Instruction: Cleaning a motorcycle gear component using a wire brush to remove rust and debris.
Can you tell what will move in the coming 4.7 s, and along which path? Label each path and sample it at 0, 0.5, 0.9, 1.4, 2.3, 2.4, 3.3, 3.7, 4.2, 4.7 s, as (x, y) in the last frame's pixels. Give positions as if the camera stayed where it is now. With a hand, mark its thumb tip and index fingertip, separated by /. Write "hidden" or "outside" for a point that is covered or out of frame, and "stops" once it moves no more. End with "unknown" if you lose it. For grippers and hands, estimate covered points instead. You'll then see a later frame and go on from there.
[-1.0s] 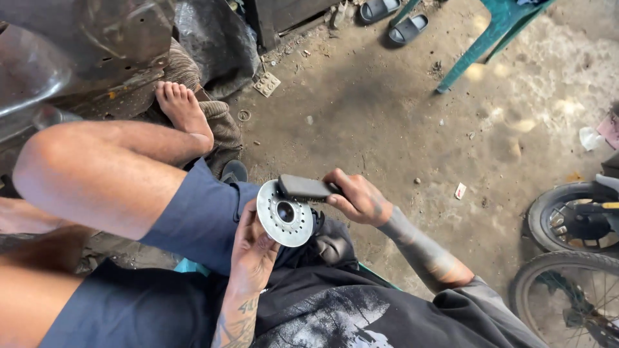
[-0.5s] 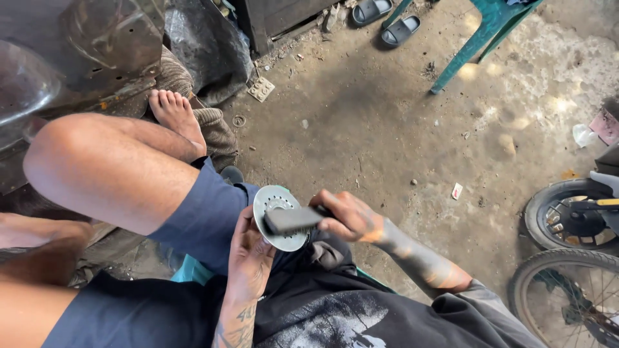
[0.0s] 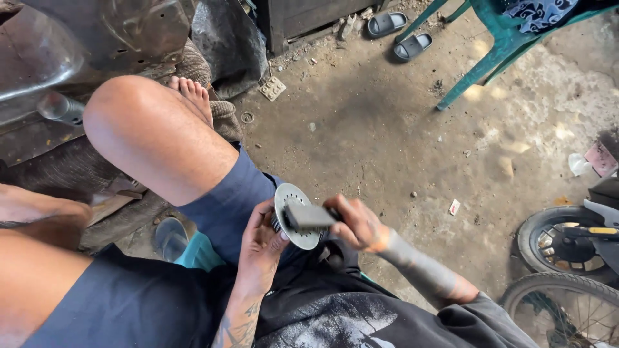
round perforated metal gear: (296, 217) (301, 218) (297, 217) (296, 210) (294, 210) (290, 205) (296, 209) (291, 207) stops
dark wire brush: (313, 217) (314, 200) (314, 193) (318, 216) (309, 202) (308, 222) (316, 204) (310, 200) (310, 202) (306, 195)
left hand: (289, 233)/(282, 201) (296, 232)/(289, 200) (290, 230)/(284, 194) (292, 223)/(283, 192) (292, 224)/(282, 194) (285, 224)/(276, 193) (292, 226)/(282, 192) (288, 226)/(276, 193) stops
right hand: (335, 229)/(326, 214) (332, 215)/(326, 206) (329, 209)/(326, 196) (335, 228)/(320, 209) (328, 215)/(319, 204) (326, 233)/(316, 218) (332, 217)/(327, 202) (326, 213)/(321, 199) (326, 215)/(320, 202) (324, 209)/(318, 199)

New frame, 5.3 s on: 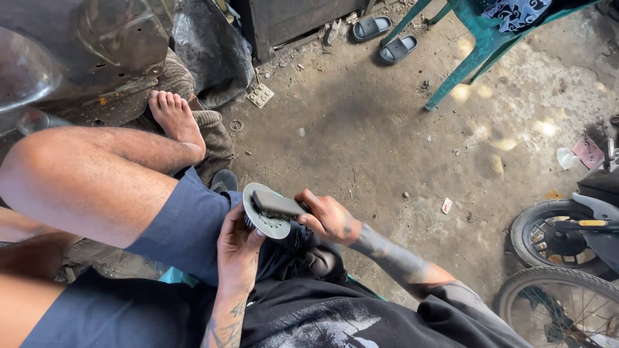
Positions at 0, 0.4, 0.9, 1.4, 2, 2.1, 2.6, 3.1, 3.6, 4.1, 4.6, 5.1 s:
round perforated metal gear: (265, 211) (272, 222) (273, 218) (272, 216) (272, 219) (267, 215) (267, 215) (269, 216) (263, 216) outside hidden hidden
dark wire brush: (282, 205) (275, 202) (287, 218) (288, 220) (289, 207) (291, 204) (293, 206) (295, 211) (300, 191) (341, 188) (351, 218) (342, 212)
left hand: (264, 229)/(250, 200) (269, 231)/(257, 204) (273, 233)/(259, 203) (271, 231)/(256, 209) (269, 233)/(258, 212) (264, 230)/(251, 209) (266, 227)/(255, 207) (268, 230)/(255, 210) (260, 233)/(244, 211) (142, 178)/(122, 157) (141, 105)/(134, 95) (107, 121)/(102, 104)
right hand: (300, 218)/(298, 206) (293, 215)/(287, 202) (305, 231)/(297, 216) (306, 234)/(297, 218) (305, 223)/(295, 208) (309, 218)/(299, 204) (310, 220)/(302, 207) (312, 226)/(305, 211) (314, 201)/(305, 199) (348, 172)/(336, 185) (360, 207)/(348, 214) (343, 200)/(340, 212)

